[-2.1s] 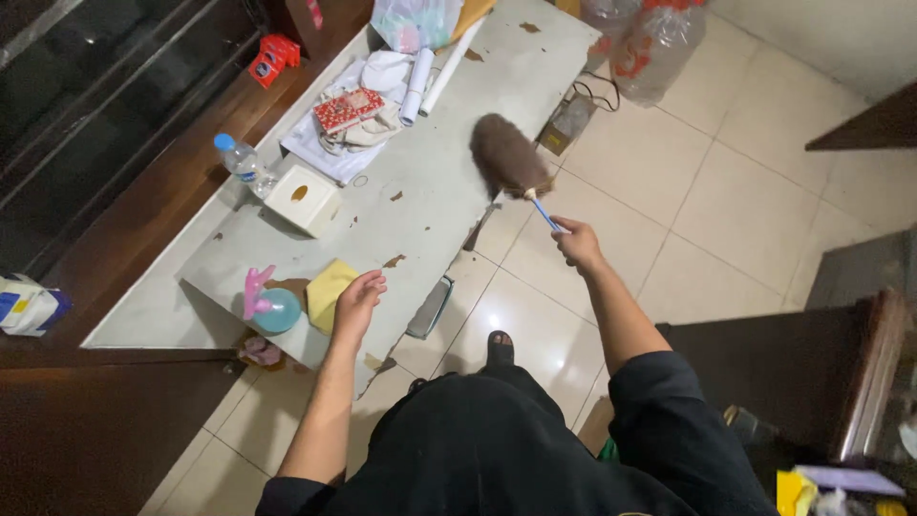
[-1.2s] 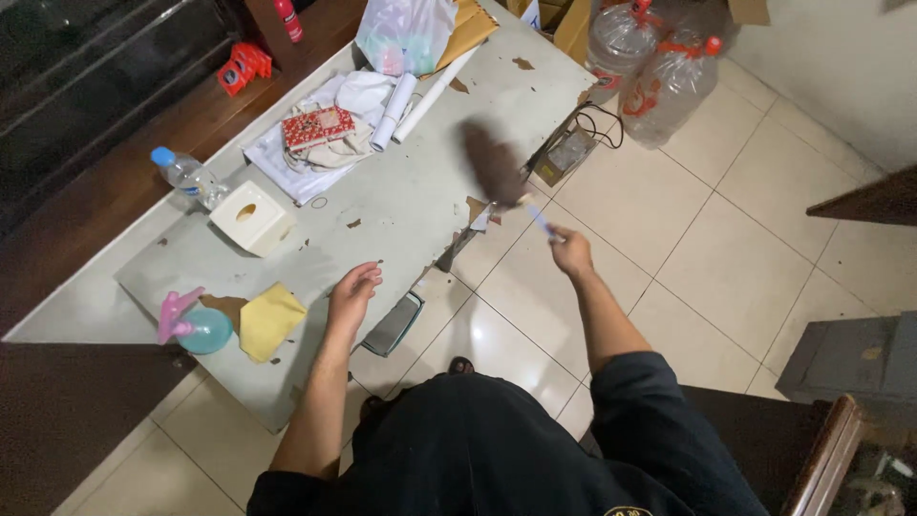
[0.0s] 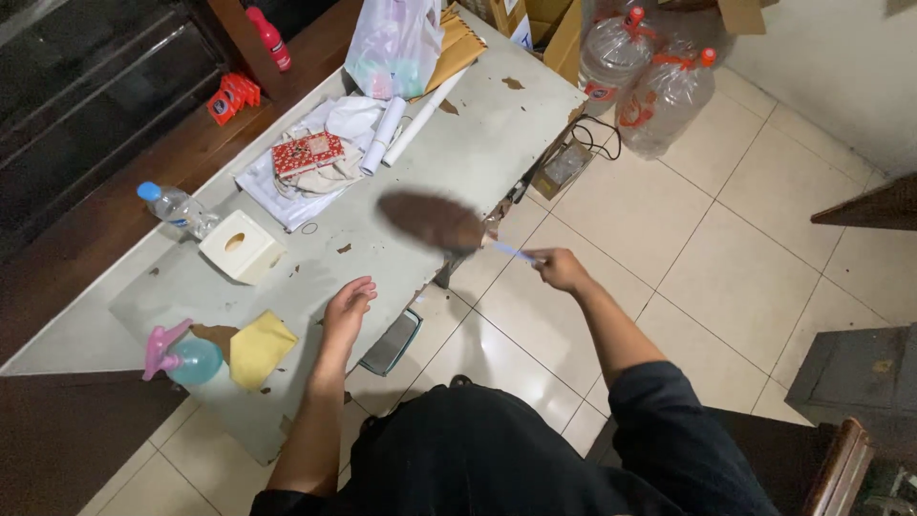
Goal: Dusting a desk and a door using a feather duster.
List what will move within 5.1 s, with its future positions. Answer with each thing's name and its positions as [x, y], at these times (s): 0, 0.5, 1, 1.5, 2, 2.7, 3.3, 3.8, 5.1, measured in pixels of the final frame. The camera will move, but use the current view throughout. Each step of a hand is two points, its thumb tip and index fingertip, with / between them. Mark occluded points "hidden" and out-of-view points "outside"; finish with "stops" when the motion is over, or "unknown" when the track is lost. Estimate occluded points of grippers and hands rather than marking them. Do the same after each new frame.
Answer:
brown feather duster with blue handle: [444, 225] [423, 260] [396, 276] [380, 292] [387, 298] [352, 322] [349, 347] [346, 312] [393, 253]
left hand: [366, 293]/[370, 279] [345, 299]/[351, 286] [311, 318]/[317, 301] [284, 346]/[296, 331] [291, 367]/[302, 352] [328, 409]/[337, 392] [397, 423]/[412, 422] [351, 405]/[350, 386] [348, 325]/[359, 308]
right hand: [537, 267]/[525, 254] [519, 297]/[508, 283] [485, 324]/[477, 308] [460, 356]/[457, 339] [455, 370]/[454, 354] [417, 389]/[405, 387] [404, 461]/[408, 448] [441, 437]/[438, 423] [407, 373]/[406, 361]

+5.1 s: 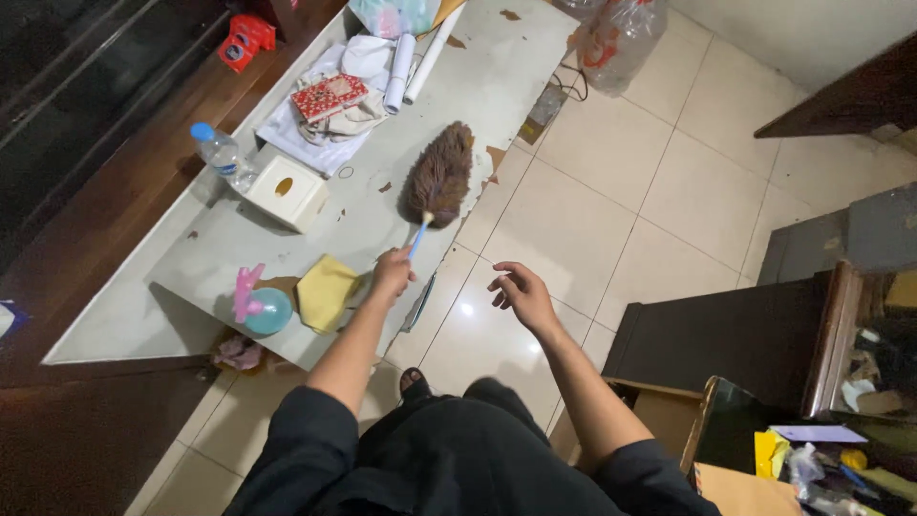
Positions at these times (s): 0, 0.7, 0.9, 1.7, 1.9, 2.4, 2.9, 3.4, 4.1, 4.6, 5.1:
brown feather duster with blue handle: [438, 183] [413, 194] [427, 156] [470, 133] [484, 115] [403, 232] [472, 142] [381, 254] [399, 247] [404, 222] [380, 280]
left hand: [405, 263]/[410, 246] [385, 279]/[388, 260] [402, 235]/[406, 221] [434, 205]/[437, 194] [450, 183]/[452, 170] [368, 329]/[371, 310] [431, 209]/[435, 196] [343, 357]/[347, 338] [351, 343]/[359, 320] [369, 301]/[374, 289] [352, 388]/[353, 369]
right hand: [501, 278]/[494, 269] [484, 213]/[478, 190] [496, 200]/[486, 182] [546, 159]/[533, 149] [547, 163]/[535, 153] [517, 161]/[505, 151] [519, 180]/[509, 169] [477, 206]/[466, 191] [472, 254]/[462, 237] [491, 266]/[481, 248] [542, 290]/[531, 271]

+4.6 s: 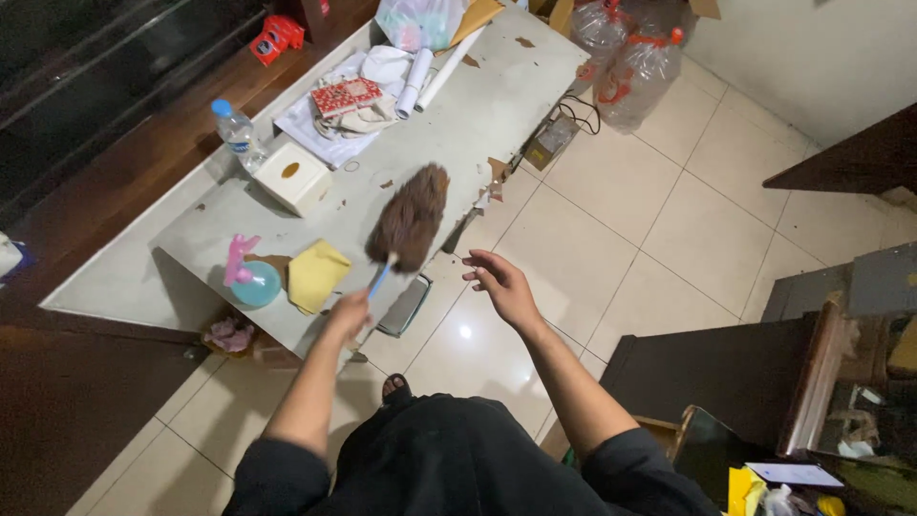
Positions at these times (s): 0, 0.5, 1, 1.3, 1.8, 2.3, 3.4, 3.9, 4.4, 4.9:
brown feather duster with blue handle: [407, 228] [377, 280] [407, 233] [404, 278] [395, 262] [349, 303] [326, 339] [379, 275] [326, 346] [362, 303]
left hand: [365, 300]/[371, 289] [336, 382]/[341, 364] [387, 320]/[390, 301] [365, 379]/[370, 353] [355, 353]/[360, 331] [295, 405]/[302, 378] [263, 452]/[271, 421] [334, 360]/[340, 343] [285, 464]/[288, 441] [319, 407]/[322, 382]
right hand: [479, 271]/[472, 253] [528, 299]/[518, 280] [536, 306]/[530, 276] [534, 312]/[527, 282] [512, 333]/[505, 309] [460, 336]/[456, 313] [432, 371]/[430, 349] [459, 374]/[458, 339] [484, 381]/[485, 343] [472, 381]/[471, 344]

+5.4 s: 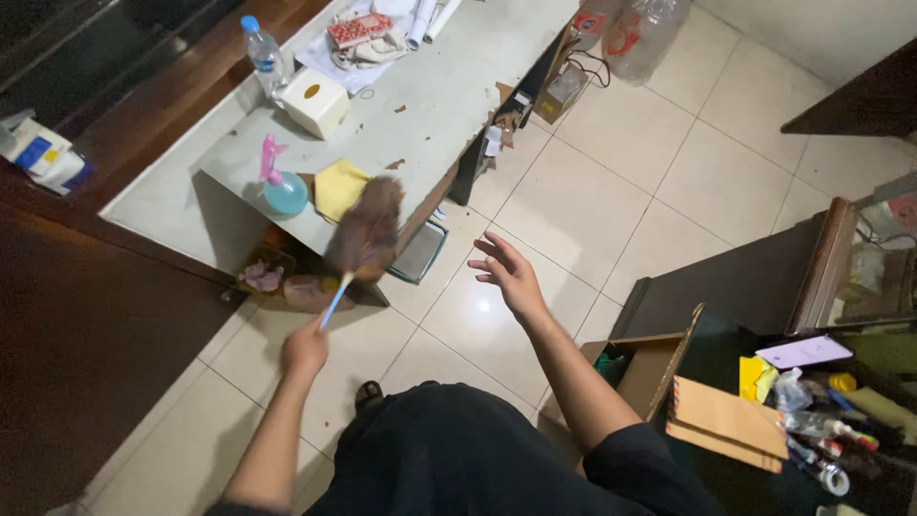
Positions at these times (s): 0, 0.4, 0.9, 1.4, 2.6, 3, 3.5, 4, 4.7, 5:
brown feather duster with blue handle: [364, 238] [378, 206] [333, 253] [361, 224] [343, 239] [418, 188] [379, 242] [436, 196] [425, 193] [392, 163]
left hand: [322, 330]/[325, 311] [331, 284]/[336, 270] [270, 341]/[278, 319] [298, 302]/[309, 284] [268, 323]/[280, 302] [355, 250]/[364, 238] [309, 331]/[318, 314] [368, 243]/[378, 231] [351, 247]/[361, 233] [331, 240]/[339, 224]
right hand: [487, 259]/[486, 233] [439, 259]/[439, 234] [402, 260]/[404, 236] [404, 283]/[407, 262] [440, 313]/[449, 290] [455, 285]/[460, 259] [500, 274]/[500, 255] [500, 255]/[499, 236] [502, 255]/[501, 238] [484, 266]/[484, 249]

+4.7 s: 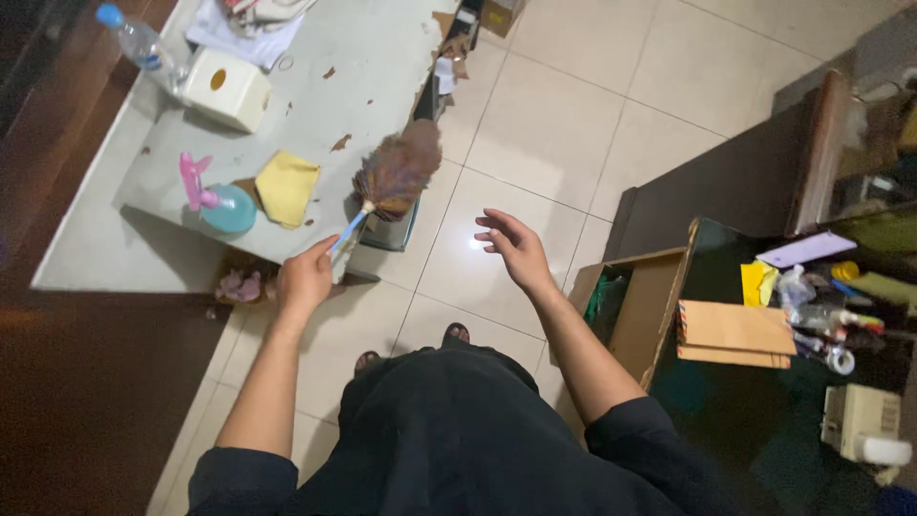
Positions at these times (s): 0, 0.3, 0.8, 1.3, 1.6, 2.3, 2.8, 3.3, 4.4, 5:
brown feather duster with blue handle: [394, 175] [349, 148] [342, 210] [351, 174] [325, 223] [333, 209] [349, 107] [387, 79] outside outside
left hand: [328, 253]/[335, 235] [304, 249]/[309, 229] [266, 299]/[275, 280] [287, 255]/[295, 242] [261, 313]/[269, 295] [282, 311]/[288, 289] [336, 210]/[337, 194] [353, 168]/[354, 152] [380, 41]/[385, 26] outside
right hand: [493, 231]/[487, 211] [476, 247]/[472, 226] [431, 280]/[433, 257] [400, 315]/[405, 289] [400, 320]/[406, 296] [423, 268]/[422, 246] [483, 198]/[478, 179] [511, 167]/[506, 151] [514, 15]/[509, 2] outside

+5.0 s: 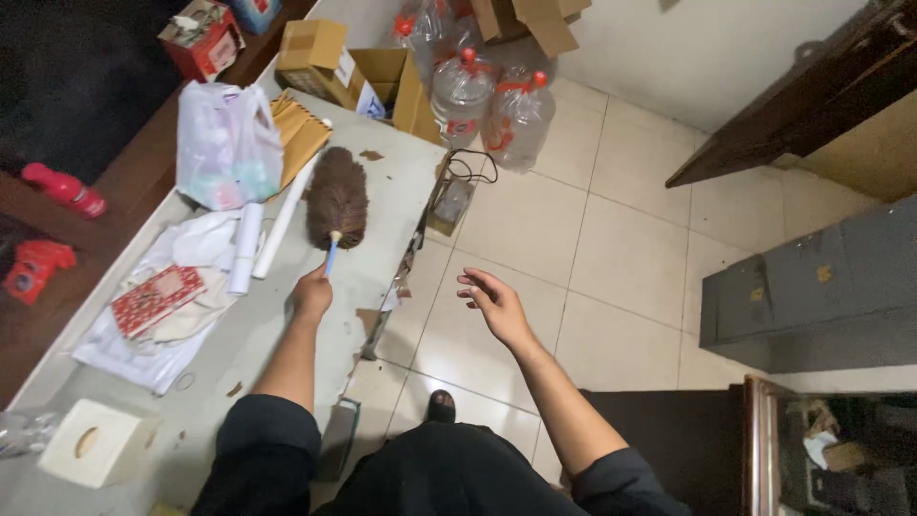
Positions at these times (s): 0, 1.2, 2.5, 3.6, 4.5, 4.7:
brown feather duster with blue handle: [337, 202] [316, 266] [231, 420] [221, 476] [295, 483] outside
left hand: [323, 274]/[326, 259] [294, 367]/[296, 344] outside outside outside outside
right hand: [473, 288]/[466, 271] [449, 317]/[443, 299] [424, 496]/[422, 452] outside outside outside

